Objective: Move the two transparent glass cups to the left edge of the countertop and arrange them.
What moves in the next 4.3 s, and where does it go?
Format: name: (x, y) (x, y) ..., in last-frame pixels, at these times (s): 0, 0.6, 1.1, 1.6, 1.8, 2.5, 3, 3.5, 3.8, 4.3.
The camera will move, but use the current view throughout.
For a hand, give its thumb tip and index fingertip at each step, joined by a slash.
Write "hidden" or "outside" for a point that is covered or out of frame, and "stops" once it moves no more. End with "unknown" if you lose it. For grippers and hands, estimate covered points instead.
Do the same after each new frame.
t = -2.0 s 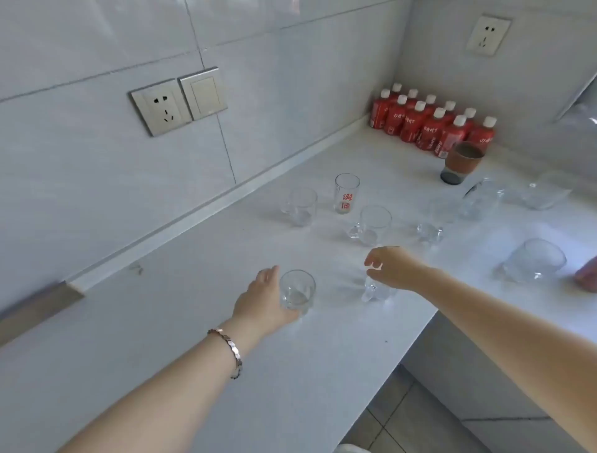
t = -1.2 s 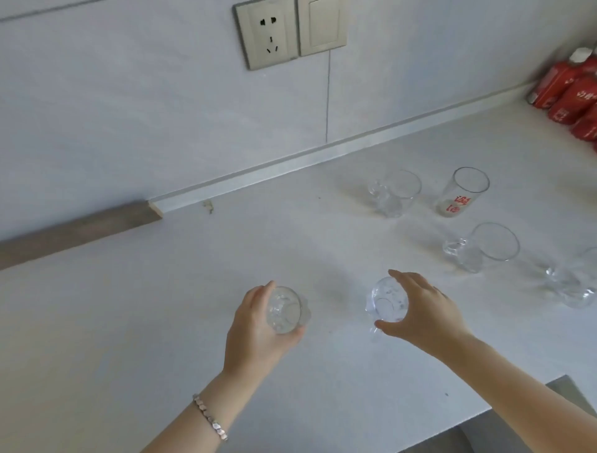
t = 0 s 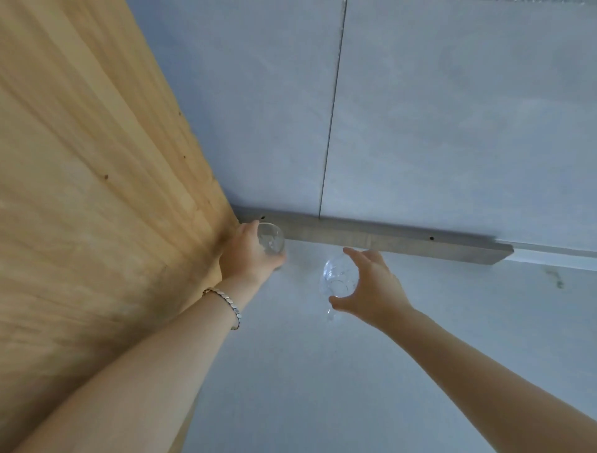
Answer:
clear glass mug: (271, 240) (263, 242) (259, 248) stops
clear glass mug: (340, 277) (310, 250) (303, 247) stops
clear glass mug: outside outside outside outside outside outside outside (493, 392) (375, 292) (366, 247)
clear glass mug: outside outside outside outside outside outside outside outside (510, 397) (453, 328)
left hand: (284, 252)/(258, 220) (279, 265)/(252, 224) (484, 383)/(480, 382) outside outside outside outside (578, 440)/(510, 374) (416, 314)/(362, 273) (392, 258)/(349, 232)
right hand: (328, 299)/(342, 245) (317, 280)/(338, 234) (579, 446)/(563, 412) outside outside outside outside outside (538, 450)/(526, 350) (461, 355)/(451, 293)

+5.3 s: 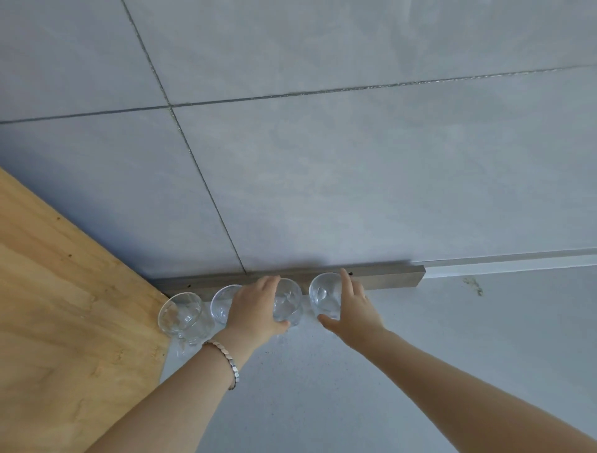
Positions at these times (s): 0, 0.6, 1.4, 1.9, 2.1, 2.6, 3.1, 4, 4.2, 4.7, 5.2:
glass with red lettering: outside outside outside outside outside outside outside outside outside (169, 372) (169, 377)
clear glass mug: outside outside outside outside outside outside (493, 414) (386, 300) stops
left hand: (293, 320)/(280, 270) (549, 396)/(559, 411) outside outside outside outside outside/(363, 429) outside/(231, 449) outside (170, 411)/(156, 372) (176, 408)/(162, 364)
right hand: (317, 316)/(342, 267) outside outside outside outside outside outside/(486, 378) (384, 338)/(410, 303) (399, 380)/(397, 353) (358, 441)/(355, 422) outside

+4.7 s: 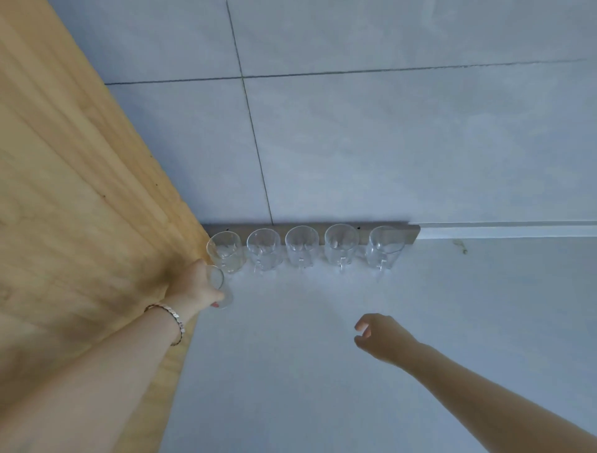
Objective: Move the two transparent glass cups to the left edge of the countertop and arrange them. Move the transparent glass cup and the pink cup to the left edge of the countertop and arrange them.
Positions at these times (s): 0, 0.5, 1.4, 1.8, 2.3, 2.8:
left hand: (221, 304)/(210, 279) (224, 304)/(213, 276) outside outside outside outside
right hand: (356, 334)/(355, 327) (368, 368)/(367, 356) unknown

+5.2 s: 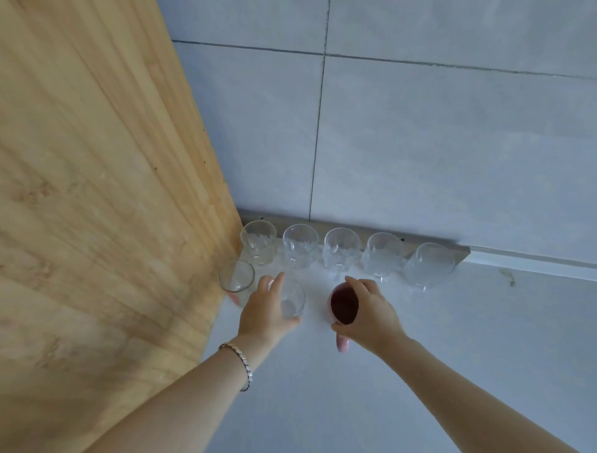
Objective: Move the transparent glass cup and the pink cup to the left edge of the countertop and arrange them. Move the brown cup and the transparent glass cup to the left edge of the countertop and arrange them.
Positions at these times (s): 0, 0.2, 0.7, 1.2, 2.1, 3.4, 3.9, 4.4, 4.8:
wide clear glass mug: (289, 299) (290, 294) (285, 295) (286, 284) hidden hidden hidden hidden (281, 293)
pink mug: (344, 305) (331, 292) (332, 295) (332, 302) stops
left hand: (300, 315)/(283, 269) (304, 308)/(284, 265) (239, 326)/(243, 317) (313, 335)/(319, 306) outside outside outside unknown
right hand: (332, 324)/(345, 273) (322, 310)/(333, 263) (317, 312)/(343, 268) (382, 352)/(391, 329) unknown

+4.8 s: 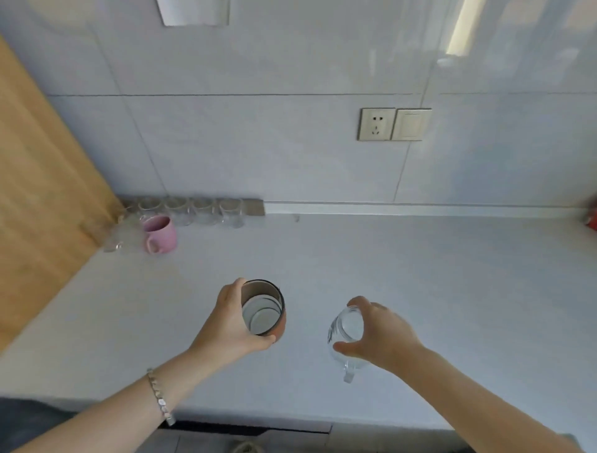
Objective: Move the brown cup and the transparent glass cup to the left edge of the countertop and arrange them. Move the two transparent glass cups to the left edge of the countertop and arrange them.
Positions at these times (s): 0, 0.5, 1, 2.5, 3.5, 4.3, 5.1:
cup with brown sleeve: (262, 310) (165, 220) (184, 215) hidden hidden hidden (193, 233)
glass mug with black print: (348, 334) (218, 258) (223, 236) hidden hidden hidden (224, 236)
left hand: (280, 338)/(261, 288) (185, 243)/(175, 211) (196, 234)/(191, 211) (505, 352)/(504, 349) outside outside outside/(451, 436)
right hand: (330, 340)/(344, 303) (203, 262)/(223, 240) (210, 238)/(228, 222) outside outside outside outside/(574, 446)

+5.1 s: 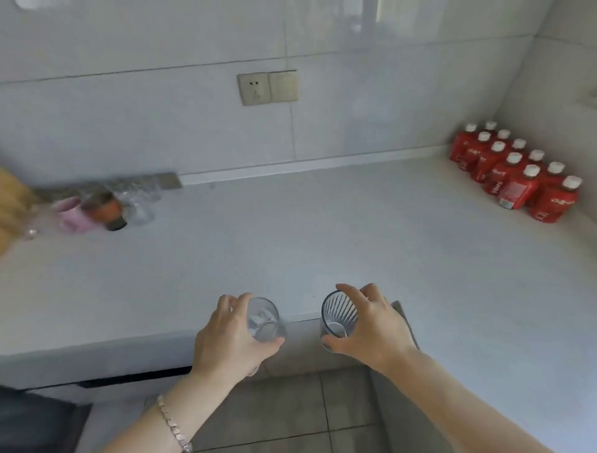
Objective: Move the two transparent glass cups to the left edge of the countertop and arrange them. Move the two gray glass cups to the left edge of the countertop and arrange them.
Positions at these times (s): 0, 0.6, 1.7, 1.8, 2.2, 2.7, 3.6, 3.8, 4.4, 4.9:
clear glass mug: (263, 321) outside outside outside outside outside hidden hidden hidden hidden
ribbed blue-gray glass: (340, 317) (29, 309) outside outside outside outside hidden hidden hidden hidden
left hand: (287, 335)/(259, 291) outside outside outside outside (2, 243)/(17, 223) (353, 363)/(358, 361) (453, 386)/(454, 388) outside outside
right hand: (321, 332)/(330, 279) (31, 324)/(60, 273) (1, 243)/(33, 216) outside/(31, 217) outside/(27, 224) (64, 268)/(86, 262) outside outside outside outside

